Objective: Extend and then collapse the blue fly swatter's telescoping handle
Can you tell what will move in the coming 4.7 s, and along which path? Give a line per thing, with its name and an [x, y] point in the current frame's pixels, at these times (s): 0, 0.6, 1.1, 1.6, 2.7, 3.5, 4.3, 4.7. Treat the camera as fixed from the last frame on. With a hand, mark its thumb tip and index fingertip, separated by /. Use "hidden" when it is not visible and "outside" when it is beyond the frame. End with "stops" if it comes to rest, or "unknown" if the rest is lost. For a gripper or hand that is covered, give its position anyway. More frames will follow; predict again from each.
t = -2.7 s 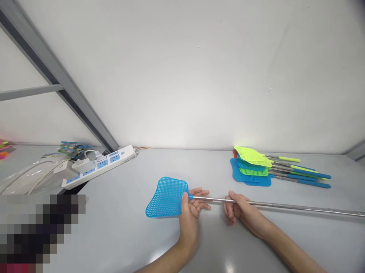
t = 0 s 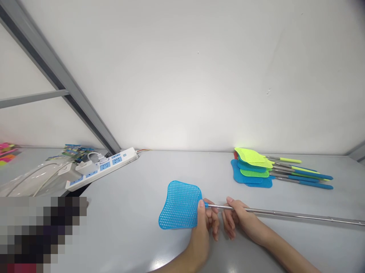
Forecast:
blue telescoping fly swatter: [260, 211] [262, 211] [263, 212] [262, 213] [259, 202] [258, 201] [253, 188] [255, 187]
left hand: [200, 200]/[216, 212] [205, 201]/[218, 218] [207, 202]/[220, 220] [211, 205]/[219, 220] [195, 194]/[209, 212] [201, 195]/[217, 211] [192, 189]/[203, 201] [195, 189]/[205, 200]
right hand: [227, 197]/[233, 228] [227, 197]/[233, 230] [227, 197]/[232, 232] [225, 199]/[230, 235] [238, 188]/[241, 205] [237, 190]/[242, 213] [260, 177]/[266, 194] [258, 176]/[266, 191]

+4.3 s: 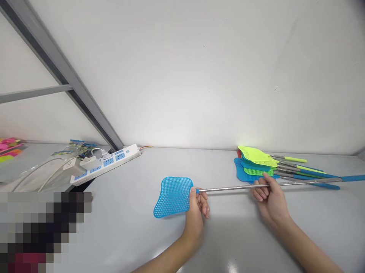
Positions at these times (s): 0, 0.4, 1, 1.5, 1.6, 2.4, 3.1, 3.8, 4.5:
blue telescoping fly swatter: [258, 187] [259, 186] [259, 194] [259, 197] [258, 198] [258, 199] [260, 200] stops
left hand: [195, 186]/[206, 198] [198, 186]/[208, 198] [198, 192]/[214, 208] [197, 192]/[214, 207] [197, 192]/[214, 207] [198, 194]/[214, 207] [200, 194]/[216, 208] [201, 194]/[218, 209] [201, 195]/[219, 210]
right hand: [265, 175]/[271, 192] [263, 174]/[271, 189] [270, 182]/[274, 198] [271, 185]/[274, 201] [271, 185]/[274, 201] [270, 187]/[272, 204] [269, 188]/[271, 204] [268, 189]/[269, 206] [269, 190]/[268, 206]

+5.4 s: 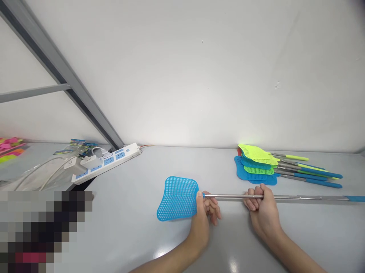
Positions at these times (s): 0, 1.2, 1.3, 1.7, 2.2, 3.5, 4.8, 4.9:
blue telescoping fly swatter: [259, 196] [248, 191] [249, 190] [249, 189] [249, 189] [246, 189] [248, 191] [248, 191]
left hand: [200, 191]/[217, 205] [183, 173]/[189, 168] [182, 172]/[190, 166] [185, 173]/[190, 167] [186, 174]/[193, 172] [187, 171]/[192, 170] [188, 173]/[196, 176] [188, 172]/[196, 176]
right hand: [262, 184]/[263, 202] [242, 181]/[249, 200] [243, 180]/[248, 199] [243, 181]/[246, 198] [243, 180]/[246, 197] [240, 180]/[240, 197] stops

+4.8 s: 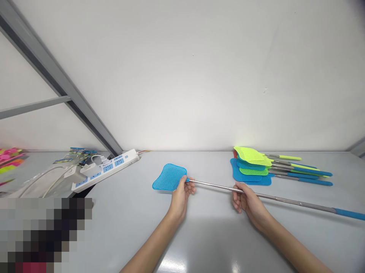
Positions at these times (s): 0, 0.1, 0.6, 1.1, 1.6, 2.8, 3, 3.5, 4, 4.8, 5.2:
left hand: [186, 177]/[193, 180] [186, 176]/[193, 180] [184, 176]/[193, 180] [186, 177]/[191, 180] [186, 175]/[190, 179] [187, 177]/[194, 182] [185, 177]/[194, 183] [185, 177]/[194, 182] [186, 178]/[195, 183] [190, 182]/[200, 186] [190, 184]/[200, 188]
right hand: [236, 182]/[236, 199] [236, 182]/[236, 200] [234, 183]/[235, 201] [234, 182]/[232, 200] [231, 181]/[230, 198] [236, 183]/[237, 200] [236, 183]/[237, 200] [236, 183]/[237, 200] [237, 186]/[248, 206] [236, 185]/[248, 207] [237, 186]/[247, 209]

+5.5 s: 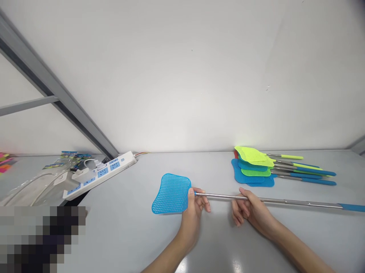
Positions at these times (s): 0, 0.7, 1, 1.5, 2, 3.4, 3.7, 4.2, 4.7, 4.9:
blue telescoping fly swatter: [249, 199] [249, 201] [248, 202] [249, 204] [250, 204] [257, 208] stops
left hand: [192, 189]/[203, 193] [194, 192]/[205, 195] [195, 193]/[207, 196] [196, 194]/[208, 198] [197, 196]/[209, 199] [201, 197]/[213, 202] stops
right hand: [241, 189]/[251, 214] [240, 190]/[248, 215] [237, 192]/[245, 219] [236, 194]/[245, 221] [237, 195]/[243, 222] [238, 194]/[238, 224] [235, 193]/[235, 224] [234, 193]/[233, 224] stops

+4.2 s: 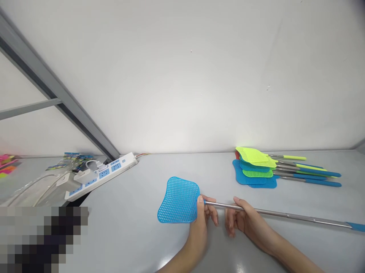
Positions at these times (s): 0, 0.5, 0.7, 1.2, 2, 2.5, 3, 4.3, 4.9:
blue telescoping fly swatter: [257, 211] [256, 211] [255, 210] [255, 209] [259, 211] [257, 207] [255, 204] [252, 202] [255, 207]
left hand: [200, 199]/[213, 203] [200, 197]/[214, 203] [200, 198]/[214, 204] [201, 200]/[215, 204] [206, 202]/[219, 204] [204, 198]/[218, 204] [207, 198]/[218, 224] [206, 196]/[221, 204] [204, 196]/[220, 205]
right hand: [235, 195]/[234, 227] [234, 197]/[232, 225] [234, 197]/[232, 226] [236, 197]/[245, 229] [235, 196]/[238, 230] [233, 195]/[233, 220] [232, 195]/[232, 216] [233, 193]/[232, 210] [232, 196]/[231, 214]

